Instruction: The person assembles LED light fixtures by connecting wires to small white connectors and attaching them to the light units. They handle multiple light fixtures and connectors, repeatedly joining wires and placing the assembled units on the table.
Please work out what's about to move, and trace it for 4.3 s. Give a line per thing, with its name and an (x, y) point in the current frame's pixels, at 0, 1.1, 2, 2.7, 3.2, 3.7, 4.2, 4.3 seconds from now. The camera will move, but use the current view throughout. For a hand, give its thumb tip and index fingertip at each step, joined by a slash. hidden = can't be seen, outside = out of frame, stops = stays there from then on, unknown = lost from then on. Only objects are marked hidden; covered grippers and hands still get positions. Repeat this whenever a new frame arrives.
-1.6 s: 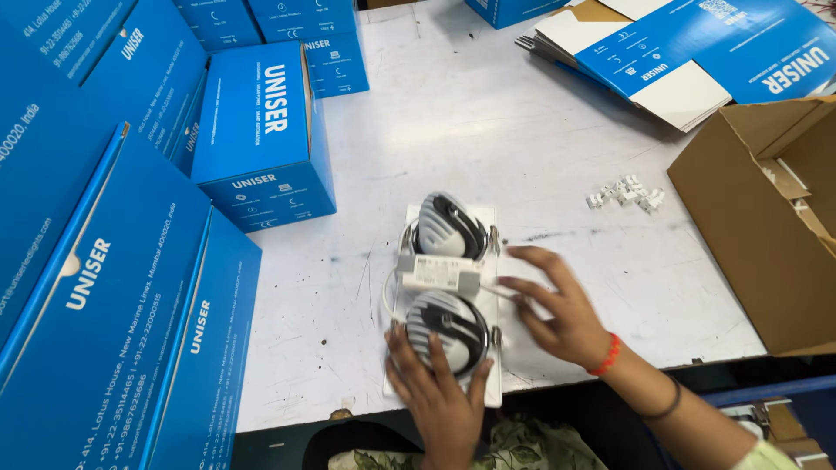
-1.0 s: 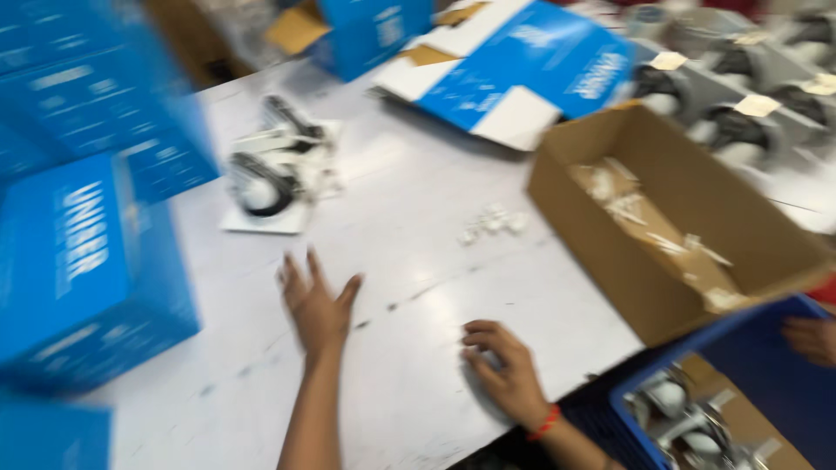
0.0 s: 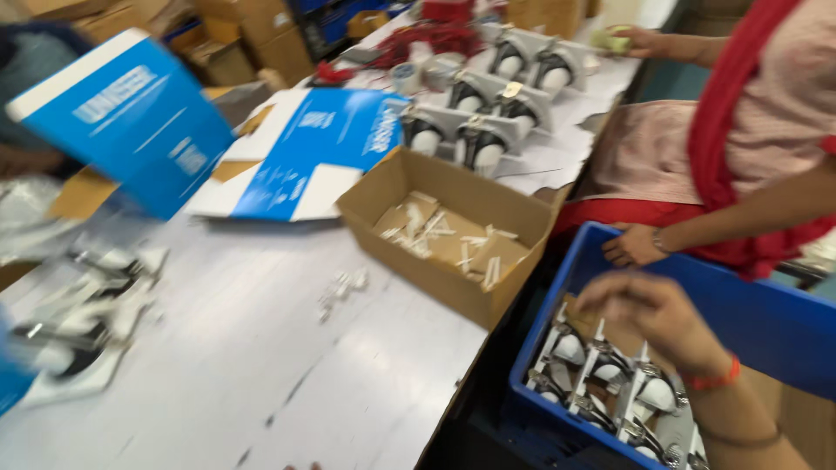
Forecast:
twin-head LED light fixture: (455, 137) (441, 131) (480, 3) outside outside outside outside outside
left hand: (355, 445)/(334, 423) (407, 372)/(384, 349) (401, 380)/(366, 354) outside outside outside outside outside
right hand: (598, 308)/(585, 303) (468, 139)/(481, 140) outside (289, 264)/(273, 250) outside outside outside outside

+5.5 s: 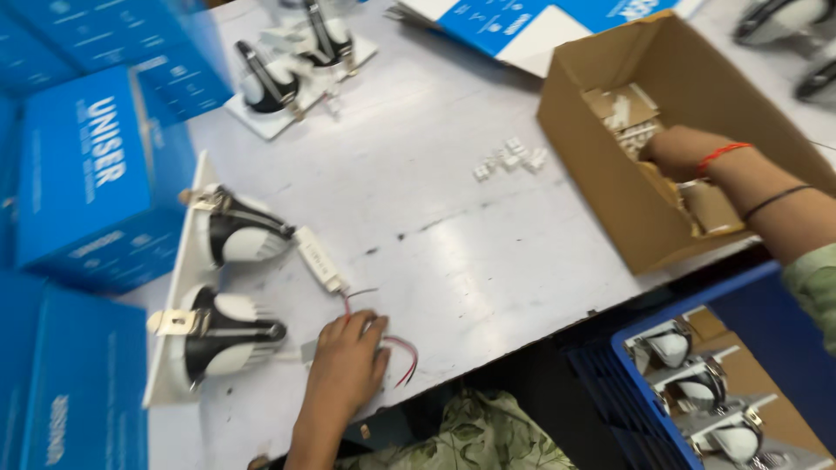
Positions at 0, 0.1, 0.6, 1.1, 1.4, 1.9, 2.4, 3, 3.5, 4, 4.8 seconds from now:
white wire sleeve: hidden hidden hidden (684, 83) (484, 294) (480, 286) (482, 284) (477, 289) (452, 308) (420, 328) (376, 364)
left hand: (387, 351)/(384, 320) (391, 346)/(386, 326) (422, 325)/(425, 317) (446, 316)/(456, 297) (440, 309)/(437, 299) (441, 300)/(441, 300) (450, 300)/(450, 301) (453, 303)/(454, 300) (425, 337)/(408, 295) (414, 340)/(399, 312) (415, 344)/(389, 308)
right hand: (660, 167)/(640, 163) (646, 161)/(635, 157) (615, 152)/(616, 162) (704, 81)/(710, 74) (509, 273)/(506, 262) (505, 280)/(501, 270) (505, 281)/(499, 273) (502, 285)/(497, 276) (481, 304)/(477, 293) (464, 305)/(446, 306) (417, 328)/(424, 323)

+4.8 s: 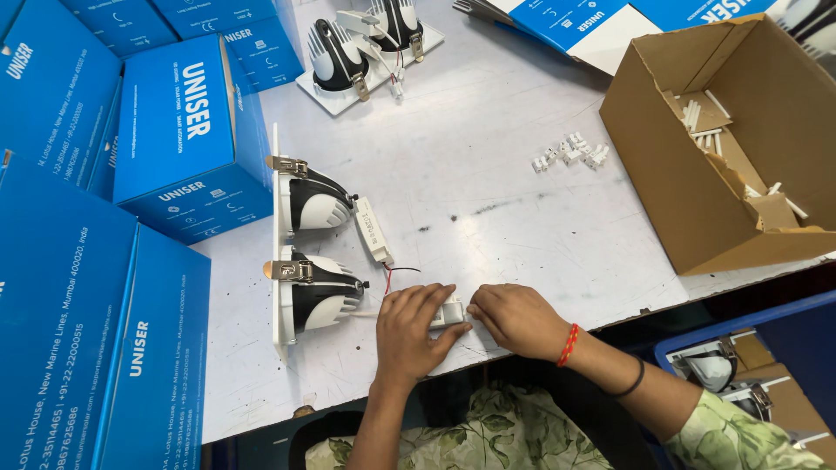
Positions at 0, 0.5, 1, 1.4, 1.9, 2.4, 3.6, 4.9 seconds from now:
twin-head LED light fixture: (306, 245) (306, 245) (296, 238) (292, 226) (298, 223) (306, 223) stops
white wire sleeve: (470, 315) (442, 325) (411, 336) stops
white wire sleeve: hidden hidden hidden hidden hidden hidden (768, 97) (536, 254)
left hand: (470, 326)/(449, 287) (470, 335)/(449, 296) (429, 365)/(409, 330) (422, 329)/(405, 282) (499, 251)/(497, 249) (499, 248)/(493, 249) (497, 249)/(496, 248) (509, 264)/(506, 269)
right hand: (472, 312)/(478, 310) (464, 313)/(472, 309) (372, 261)/(382, 221) (461, 248)/(458, 235) (611, 191)/(602, 178) (673, 132)/(660, 125) (759, 111)/(754, 104) (552, 250)/(541, 241)

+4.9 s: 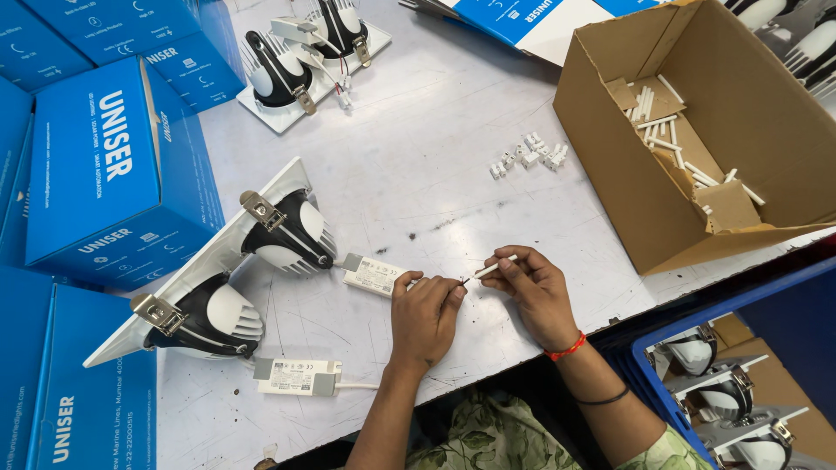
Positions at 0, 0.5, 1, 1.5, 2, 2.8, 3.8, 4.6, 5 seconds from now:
white wire sleeve: (359, 385) (359, 385) (359, 385) (359, 385) (359, 385) (359, 385) (359, 385) (359, 385) (392, 361)
white wire sleeve: (491, 269) (490, 269) (493, 268) (496, 272) (482, 274) (464, 270) (430, 273) (454, 303) (454, 303)
small white wire connector: hidden hidden hidden hidden hidden hidden hidden (513, 196) (566, 259)
left hand: (461, 287)/(459, 291) (462, 287)/(462, 289) (465, 290)/(465, 290) (460, 297)/(462, 273) (452, 302)/(438, 233) (428, 295)/(403, 252) (418, 296)/(401, 251) (376, 321)/(373, 289) (377, 391)/(374, 382)
right hand: (507, 263)/(495, 253) (503, 263)/(492, 255) (504, 262)/(491, 256) (497, 277)/(489, 267) (473, 287)/(472, 275) (447, 282)/(449, 269) (426, 278)/(435, 276) (498, 198)/(503, 186) (566, 268)/(566, 249)

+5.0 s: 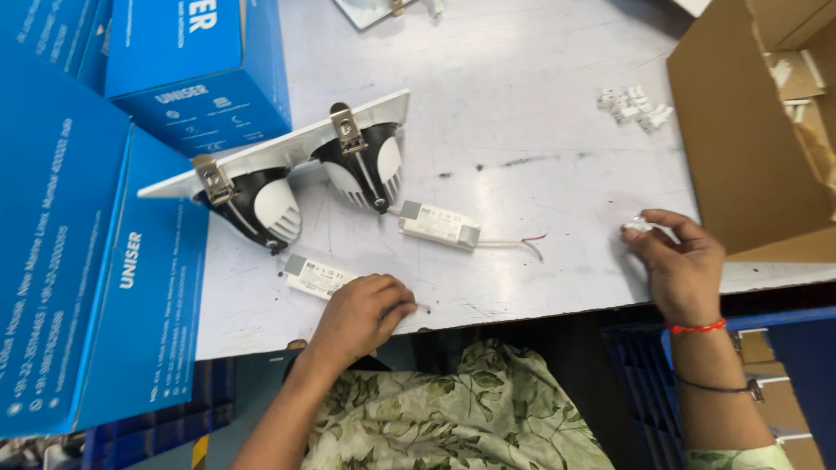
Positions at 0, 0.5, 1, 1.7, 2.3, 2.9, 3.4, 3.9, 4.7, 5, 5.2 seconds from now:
twin-head LED light fixture: (298, 170) (324, 203) (371, 135) (338, 210) (337, 204) (343, 196) (337, 203) (341, 206) (344, 196) (358, 184) (358, 184)
white wire sleeve: (440, 284) (490, 262) (497, 264) (507, 268) hidden hidden (508, 278) (515, 281) (526, 285) stops
white wire sleeve: (499, 243) (499, 243) (499, 243) (499, 243) (499, 243) (499, 243) (499, 243) (499, 243) (499, 243) (499, 243) (515, 236)
small white wire connector: (637, 226) (570, 274) (577, 284) (554, 259) (550, 262) (551, 268) (543, 268) (543, 273) (547, 276) (581, 281) (581, 281)
left hand: (417, 307)/(414, 299) (514, 262)/(510, 256) (485, 256)/(480, 251) (524, 261)/(518, 259) (525, 265)/(519, 263) (532, 271)/(526, 266) (529, 269)/(524, 266) (526, 281)/(524, 275) (534, 281)/(529, 278) (526, 264)/(519, 254) (530, 240)/(532, 218)
right hand: (635, 234)/(640, 216) (549, 277)/(543, 268) (543, 279)/(545, 277) (557, 272)/(551, 254) (551, 274)/(546, 257) (549, 278)/(544, 261) (555, 275)/(548, 263) (555, 277)/(546, 267) (550, 280)/(571, 272) (717, 286)/(686, 228) outside

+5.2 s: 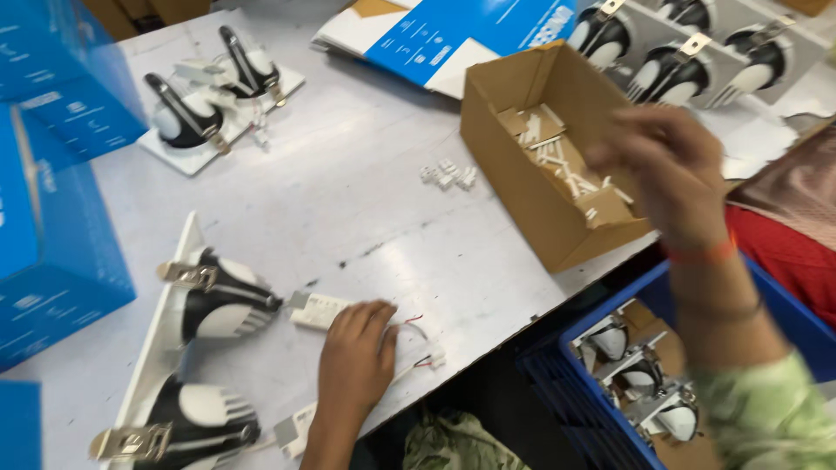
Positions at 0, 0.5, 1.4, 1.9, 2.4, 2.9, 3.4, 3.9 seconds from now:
white wire sleeve: (395, 325) (387, 328) (369, 322) (366, 330) (370, 332) (377, 337) (367, 339) (366, 335)
small white wire connector: hidden hidden (441, 220) (423, 291) (417, 303) (418, 309) (405, 316) (419, 312)
left hand: (396, 332)/(391, 312) (401, 323)/(400, 320) (388, 312)/(386, 314) (388, 313)/(385, 317) (395, 316)/(395, 317) (401, 327)/(401, 328) (394, 326)/(392, 327) (389, 319)/(392, 317)
right hand: (650, 161)/(611, 137) (572, 177)/(558, 162) (438, 226)/(446, 214) (424, 301)/(417, 285) (423, 313)/(414, 297) (420, 320)/(411, 305) (411, 325)/(403, 310) (428, 315)/(416, 304)

